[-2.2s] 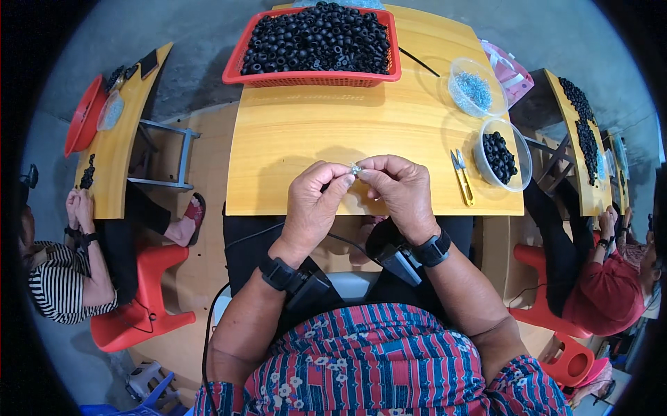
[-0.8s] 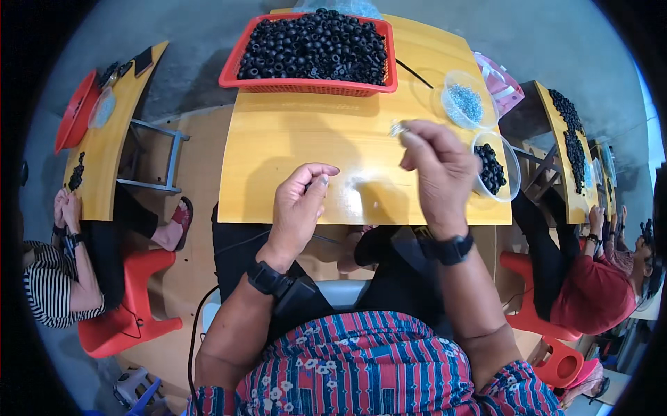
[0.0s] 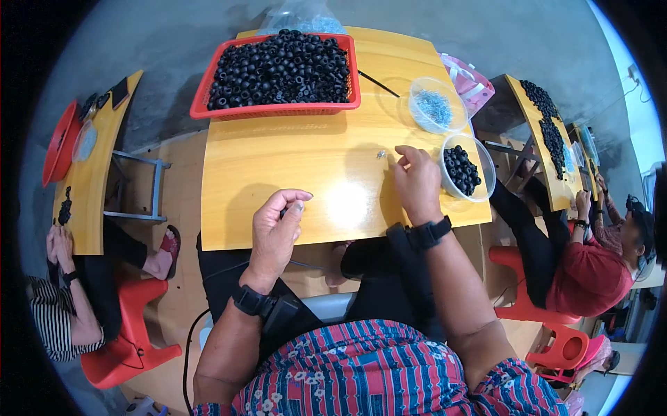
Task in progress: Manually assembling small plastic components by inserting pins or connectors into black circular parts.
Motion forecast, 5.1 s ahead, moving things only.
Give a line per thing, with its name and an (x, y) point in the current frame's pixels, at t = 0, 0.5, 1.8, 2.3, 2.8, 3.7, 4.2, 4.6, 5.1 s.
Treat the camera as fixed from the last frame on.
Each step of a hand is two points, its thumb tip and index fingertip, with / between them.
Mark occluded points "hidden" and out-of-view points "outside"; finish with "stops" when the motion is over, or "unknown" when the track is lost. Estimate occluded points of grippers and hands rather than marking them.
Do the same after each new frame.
small metal spring: (381, 154) (381, 159) (332, 123) (347, 118) (365, 112) (378, 86) stops
right hand: (395, 164)/(399, 154) (390, 156)/(390, 156) (352, 138)/(355, 133) (335, 123)/(341, 123) (367, 108)/(365, 112) (381, 158)/(384, 155) (381, 102)/(380, 85) (375, 103)/(373, 99) (374, 135)/(372, 133)

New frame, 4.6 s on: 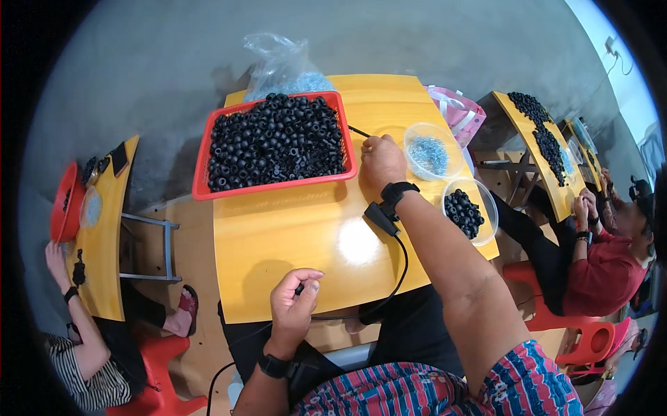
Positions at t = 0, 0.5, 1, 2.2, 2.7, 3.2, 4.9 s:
small metal spring: (370, 142) (370, 142) (370, 142) (371, 225) (390, 188) hidden hidden
left hand: (316, 284)/(321, 277) (314, 279)/(317, 272) (318, 276)/(321, 271) (318, 275)/(322, 269) (317, 277)/(322, 270) (316, 271)/(321, 264) (304, 284)/(308, 280)
right hand: (370, 156)/(368, 152) (374, 190)/(371, 188) (392, 193)/(389, 182) (381, 217)/(378, 216) (404, 182)/(403, 176) (394, 231)/(398, 222) (355, 142)/(350, 140)

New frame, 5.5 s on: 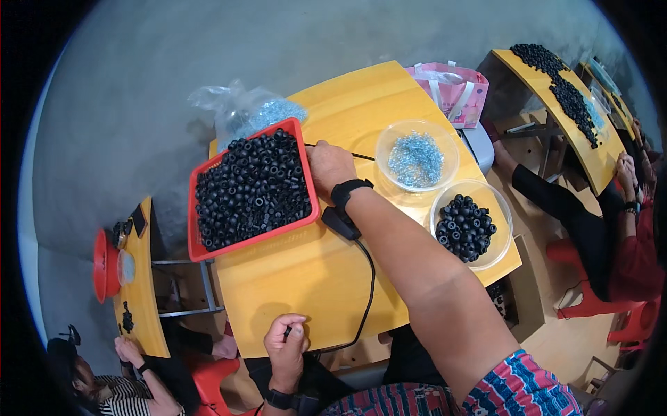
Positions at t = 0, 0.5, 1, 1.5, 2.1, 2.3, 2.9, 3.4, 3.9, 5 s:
small metal spring: hidden hidden hidden hidden hidden (343, 230) (299, 319) (293, 322) hidden hidden
left hand: (299, 324)/(302, 320) (297, 323)/(300, 319) (302, 323)/(305, 317) (304, 325)/(306, 319) (299, 322)/(301, 309) (284, 323)/(286, 312) (267, 328)/(282, 315) (271, 326)/(285, 311) (290, 331)/(294, 319) (301, 333)/(298, 319)
right hand: (311, 163)/(307, 159) (310, 165)/(308, 166) (318, 171)/(315, 168) (311, 170)/(311, 167) (338, 190)/(338, 186) (345, 225)/(346, 221) (304, 318)/(302, 312) (298, 322)/(297, 314) (291, 328)/(289, 311) (299, 194)/(295, 189)

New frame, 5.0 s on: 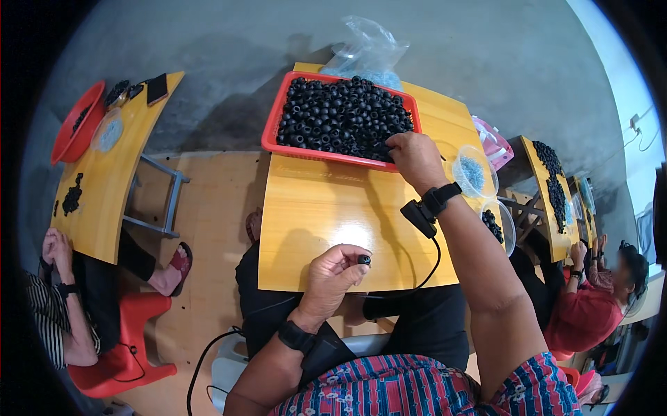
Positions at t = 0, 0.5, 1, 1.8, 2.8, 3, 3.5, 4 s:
small black plastic insert: hidden hidden (382, 241) (371, 247) (379, 248) (379, 250) stops
right hand: (396, 151)/(391, 145) (398, 147)/(395, 143) (390, 240)/(383, 236) (372, 253)/(366, 246) (385, 248)/(377, 245) stops

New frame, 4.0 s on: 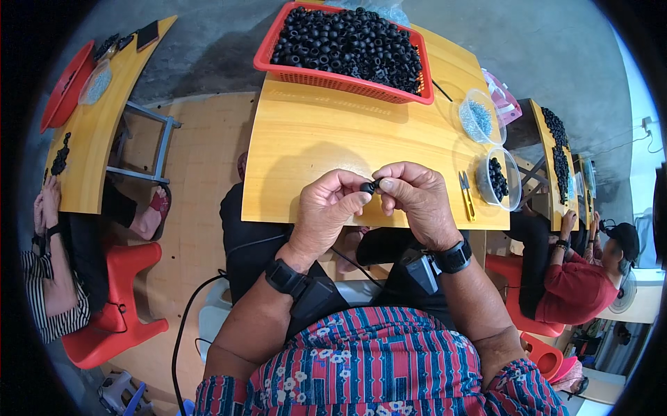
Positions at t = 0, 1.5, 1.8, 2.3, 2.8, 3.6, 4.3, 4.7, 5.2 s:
right hand: (384, 180)/(376, 177) (382, 182)/(376, 182) (380, 187)/(376, 183) (382, 191)/(375, 182) (378, 185)/(370, 178) (380, 183)/(361, 189) (382, 178)/(371, 193) (382, 179)/(372, 199) (380, 183)/(365, 191)

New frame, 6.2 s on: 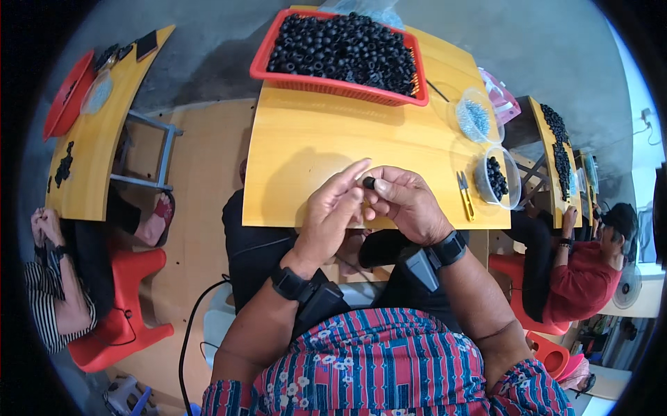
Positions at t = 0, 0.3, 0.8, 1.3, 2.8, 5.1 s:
red plastic basket of black parts: (342, 56) (342, 56) (342, 56) (342, 56) (346, 108) (340, 119)
black round plastic cap: (369, 183) (391, 177) hidden hidden hidden hidden
left hand: (359, 189)/(363, 167) (349, 182)/(352, 157) (355, 201)/(360, 177) (358, 205)/(364, 183) (356, 213)/(363, 203) (363, 218)/(367, 210)
right hand: (378, 180)/(362, 184) (407, 169)/(382, 178) (487, 175)/(481, 176) (484, 169)/(486, 157) (400, 173)/(421, 143) (357, 68)/(331, 62)

